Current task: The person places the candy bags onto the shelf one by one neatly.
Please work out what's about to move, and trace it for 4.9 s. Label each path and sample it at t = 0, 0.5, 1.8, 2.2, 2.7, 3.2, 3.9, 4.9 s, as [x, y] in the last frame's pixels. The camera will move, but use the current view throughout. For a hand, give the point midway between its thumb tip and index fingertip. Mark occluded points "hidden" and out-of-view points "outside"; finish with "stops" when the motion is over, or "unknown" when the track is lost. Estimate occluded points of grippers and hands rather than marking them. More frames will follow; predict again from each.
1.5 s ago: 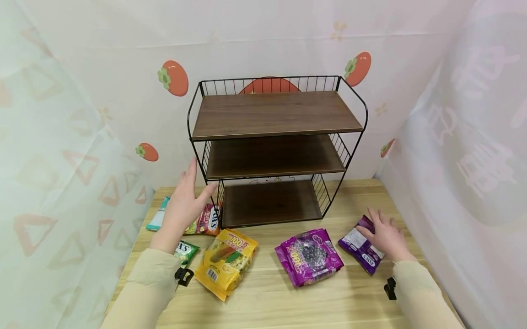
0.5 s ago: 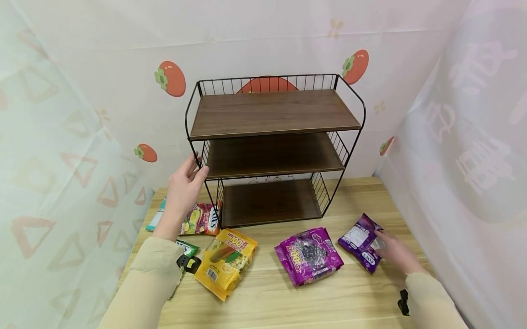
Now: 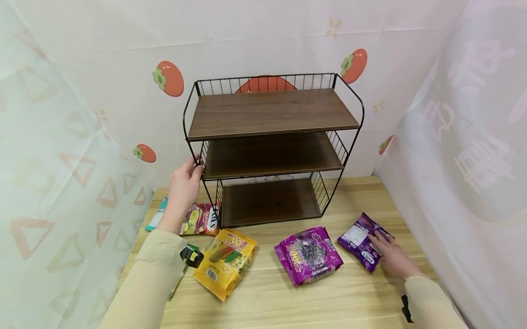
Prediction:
purple Fox's Berries candy bag: [363, 241] [363, 242] [362, 241] [363, 244] [361, 245] [357, 244] [351, 242] [353, 240]
right hand: [375, 250] [367, 252] [364, 243] [368, 241] [355, 237] [349, 233] [352, 222] [354, 241]

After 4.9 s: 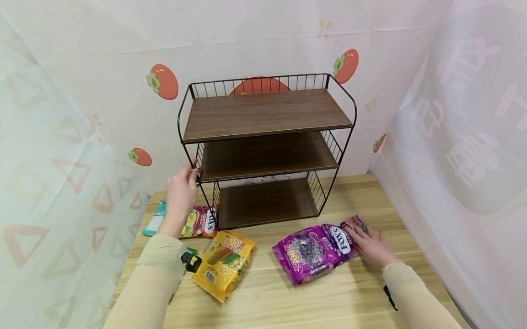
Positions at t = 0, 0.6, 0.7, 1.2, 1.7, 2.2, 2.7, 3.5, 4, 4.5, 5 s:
purple Fox's Berries candy bag: [349, 238] [354, 246] [354, 247] [356, 255] [355, 255] [355, 255] [358, 253] [362, 249] [364, 246] [366, 240] [366, 229]
right hand: [350, 239] [351, 247] [351, 248] [354, 244] [356, 246] [357, 249] [359, 248] [364, 244] [366, 241] [369, 236] [371, 224]

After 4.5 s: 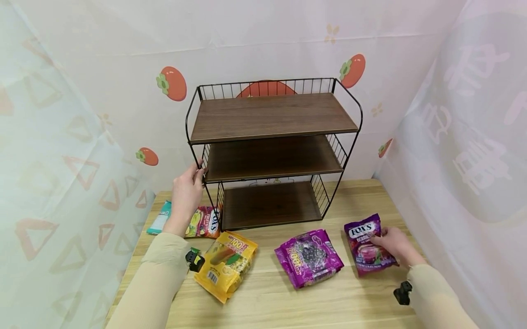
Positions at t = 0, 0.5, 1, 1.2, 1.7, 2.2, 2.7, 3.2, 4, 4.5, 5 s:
purple Fox's Berries candy bag: [370, 245] [370, 234] [367, 226] [365, 224] [360, 219] [354, 217] [348, 215] [343, 214] [329, 211] [320, 209] [311, 208]
right hand: [373, 240] [375, 229] [374, 219] [371, 219] [363, 215] [360, 213] [355, 209] [350, 209] [337, 206] [329, 204] [320, 203]

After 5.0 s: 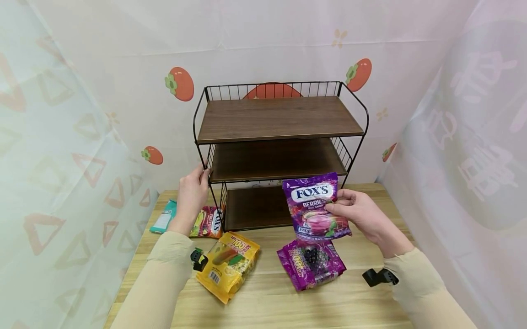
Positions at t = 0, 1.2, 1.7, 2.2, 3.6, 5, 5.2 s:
purple Fox's Berries candy bag: [315, 209] [300, 204] [294, 203] [292, 199] [286, 184] [275, 160] [274, 158]
right hand: [325, 205] [310, 201] [305, 198] [304, 195] [297, 177] [286, 152] [285, 151]

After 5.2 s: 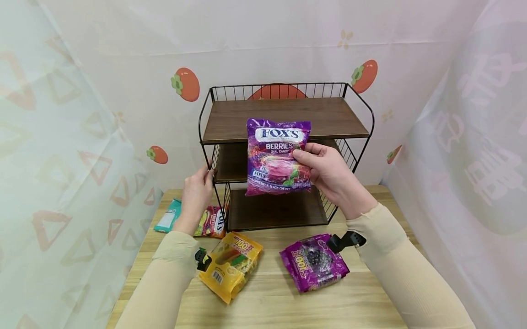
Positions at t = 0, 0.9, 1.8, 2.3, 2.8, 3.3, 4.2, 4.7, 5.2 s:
purple Fox's Berries candy bag: [278, 156] [273, 147] [266, 138] [262, 136] [258, 135] [254, 132] [249, 127] stops
right hand: [290, 150] [285, 138] [278, 126] [278, 122] [278, 120] [276, 118] [268, 121] [270, 126] [264, 133]

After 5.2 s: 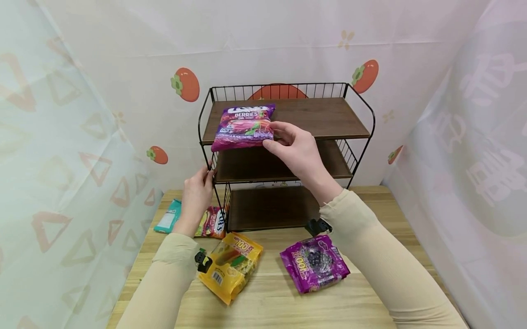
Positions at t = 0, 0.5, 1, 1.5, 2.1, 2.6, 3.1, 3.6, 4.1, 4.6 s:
purple Fox's Berries candy bag: [245, 126] [237, 123] [232, 121] stops
left hand: [207, 167] [207, 166] [207, 166] [207, 166] [207, 166] [207, 165] [207, 165] [208, 170] [206, 189] [191, 215]
right hand: [263, 133] [256, 131] [247, 128] [247, 128] [268, 149] [298, 162] [327, 175] [347, 178] [369, 175] [364, 168]

